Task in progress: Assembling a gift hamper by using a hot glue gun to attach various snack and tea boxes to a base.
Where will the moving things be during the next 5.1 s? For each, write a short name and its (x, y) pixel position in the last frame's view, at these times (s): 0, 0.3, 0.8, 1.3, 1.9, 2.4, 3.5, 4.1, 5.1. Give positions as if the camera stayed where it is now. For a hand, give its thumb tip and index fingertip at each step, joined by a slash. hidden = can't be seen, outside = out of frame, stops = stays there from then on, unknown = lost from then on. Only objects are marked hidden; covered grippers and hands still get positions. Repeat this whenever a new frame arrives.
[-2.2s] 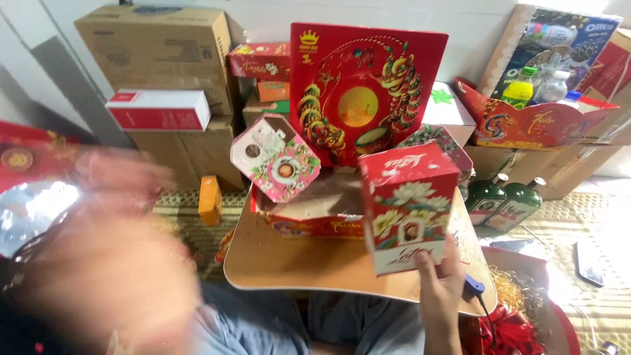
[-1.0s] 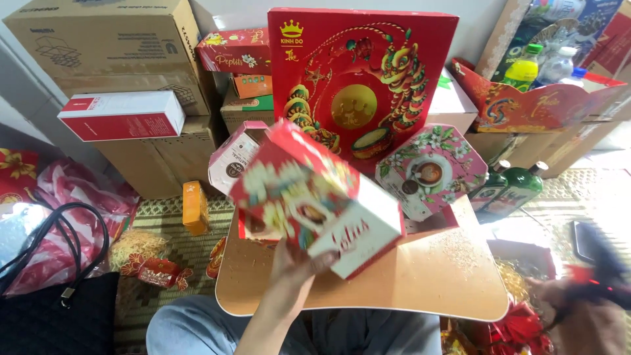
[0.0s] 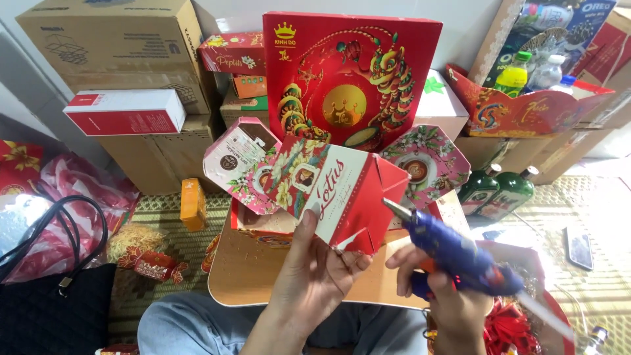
red and white Lotus box: (337, 192) (305, 188) (321, 224) (352, 248) (346, 193) (348, 201) (337, 202) (336, 200) (330, 187)
blue hot glue gun: (452, 251) (443, 223) (500, 228) (513, 270) (444, 287) (407, 272) (427, 263) (408, 278) (399, 246)
left hand: (310, 214)/(343, 203) (293, 215)/(319, 201) (357, 273)/(338, 236) (358, 276)/(337, 237) (308, 210)/(349, 203) (304, 205)/(350, 215) (294, 206)/(339, 208) (289, 204)/(333, 202) (289, 191)/(331, 209)
right hand: (434, 271)/(412, 265) (439, 240)/(410, 242) (479, 243)/(460, 238) (479, 280)/(463, 274) (400, 289)/(413, 280) (379, 274)/(401, 258) (392, 274)/(412, 242) (383, 288)/(405, 253) (375, 261)/(382, 227)

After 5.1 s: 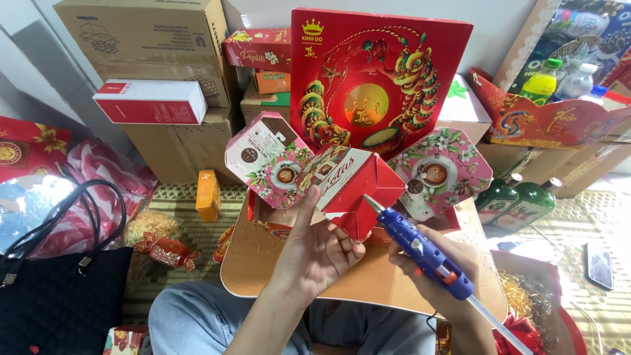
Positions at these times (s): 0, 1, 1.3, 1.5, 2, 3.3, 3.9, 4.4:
red and white Lotus box: (353, 187) (362, 179) (364, 184) (372, 175) (404, 185) (366, 169) stops
blue hot glue gun: (422, 251) (438, 217) (445, 217) (457, 219) (517, 241) (448, 234) (450, 234) (446, 229)
left hand: (312, 189)/(352, 210) (338, 178)/(359, 201) (341, 179)/(360, 202) (346, 172)/(360, 199) (388, 179)/(399, 205) (332, 173)/(353, 194) stops
right hand: (395, 265)/(404, 231) (412, 221)/(412, 211) (415, 221)/(407, 221) (429, 229)/(416, 225) (473, 242)/(463, 235) (426, 241)/(424, 244) (420, 240)/(416, 248) (423, 238)/(412, 229)

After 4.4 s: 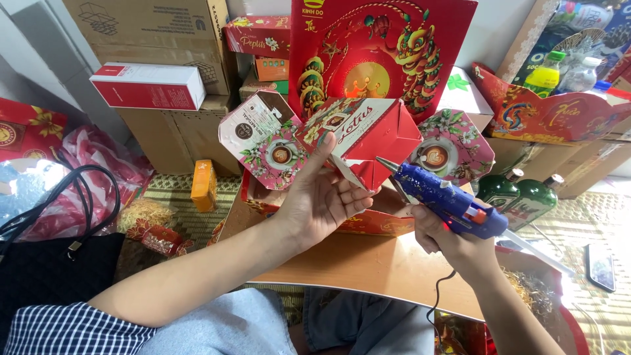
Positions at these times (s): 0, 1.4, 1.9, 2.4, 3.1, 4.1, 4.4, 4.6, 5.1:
red and white Lotus box: (360, 139) (361, 141) (360, 141) (364, 145) (383, 151) (408, 143) stops
blue hot glue gun: (447, 201) (469, 181) (451, 196) (434, 209) (429, 220) (534, 215) (549, 211) (565, 215) (559, 208)
left hand: (325, 135)/(347, 166) (326, 140)/(361, 161) (325, 141)/(360, 161) (323, 139)/(356, 166) (340, 144)/(364, 170) (393, 165)/(409, 166) (398, 172)/(408, 169) (403, 173)/(417, 171) (402, 174)/(415, 172)
right hand: (422, 211)/(410, 202) (441, 191)/(443, 182) (425, 210)/(424, 195) (417, 220)/(429, 196) (427, 231)/(440, 202) (496, 217)/(495, 201) (511, 223)/(510, 226) (531, 224)/(526, 241) (524, 215)/(522, 214)

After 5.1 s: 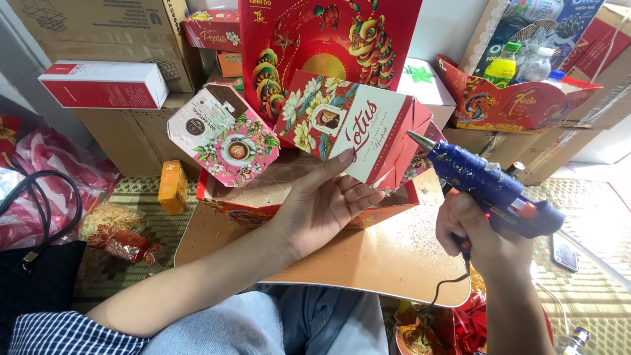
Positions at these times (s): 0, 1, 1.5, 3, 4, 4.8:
red and white Lotus box: (353, 129) (353, 123) (354, 126) (355, 128) (377, 150) (370, 137)
blue hot glue gun: (488, 187) (491, 182) (487, 181) (473, 194) (433, 234) (443, 223)
left hand: (343, 160)/(360, 159) (341, 154)/(355, 151) (336, 150)/(352, 151) (322, 138)/(352, 152) (328, 143)/(358, 168) (325, 136)/(358, 168)
right hand: (458, 196)/(457, 195) (464, 191)/(463, 207) (462, 189)/(460, 203) (444, 207)/(445, 202) (405, 227)/(429, 217) (407, 232)/(426, 211)

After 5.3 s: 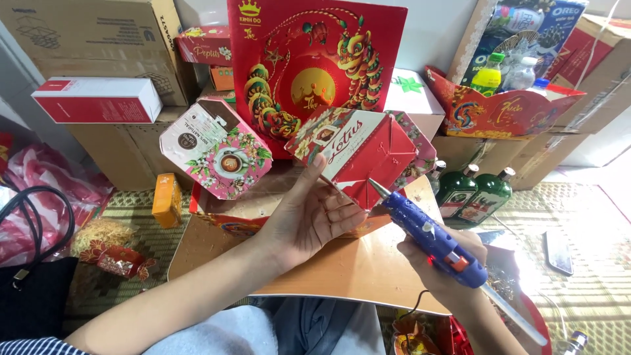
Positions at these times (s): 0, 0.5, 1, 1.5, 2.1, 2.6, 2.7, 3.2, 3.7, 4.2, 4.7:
red and white Lotus box: (352, 154) (348, 154) (346, 153) (349, 152) (361, 161) (367, 168) (367, 168) (368, 168) (368, 170) (372, 171) (328, 165)
blue hot glue gun: (434, 237) (432, 235) (431, 236) (442, 233) (408, 256) (401, 257) (406, 254) (393, 262) (429, 253) (405, 257) (474, 221)
left hand: (318, 159)/(348, 171) (316, 160)/(346, 172) (313, 158)/(344, 170) (312, 156)/(340, 171) (312, 156)/(345, 186) (312, 159)/(346, 195) (313, 158)/(347, 195) (314, 159)/(351, 195) (314, 160)/(354, 191) (321, 159)/(356, 196) (342, 208)/(368, 174)
right hand: (401, 248)/(411, 246) (402, 249)/(410, 247) (404, 250)/(412, 250) (415, 246)/(422, 242) (387, 245)/(410, 233) (400, 238)/(407, 233) (402, 236)/(411, 231) (388, 247)/(396, 237) (403, 240)/(429, 233) (398, 240)/(412, 230) (427, 227)/(431, 219)

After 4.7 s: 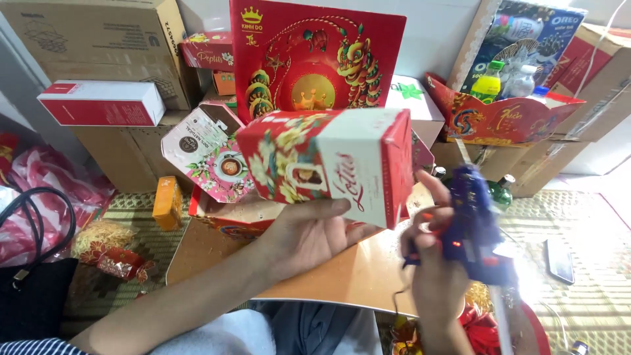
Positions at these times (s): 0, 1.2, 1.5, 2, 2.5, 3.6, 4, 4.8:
red and white Lotus box: (327, 166) (361, 179) (341, 185) (315, 193) (308, 182) stops
blue hot glue gun: (471, 225) (467, 252) (439, 263) (417, 255) (411, 253) (376, 256) (364, 259) (367, 258)
left hand: (340, 209)/(367, 176) (352, 216)/(336, 154) (331, 221)/(321, 169) (309, 225)/(294, 175) (306, 214)/(286, 163) stops
right hand: (424, 229)/(428, 222) (429, 257)/(426, 252) (407, 270)/(406, 267) (386, 265)/(387, 260) (381, 261)/(381, 250) (341, 256)/(357, 239) (326, 262)/(342, 241) (331, 259)/(349, 235)

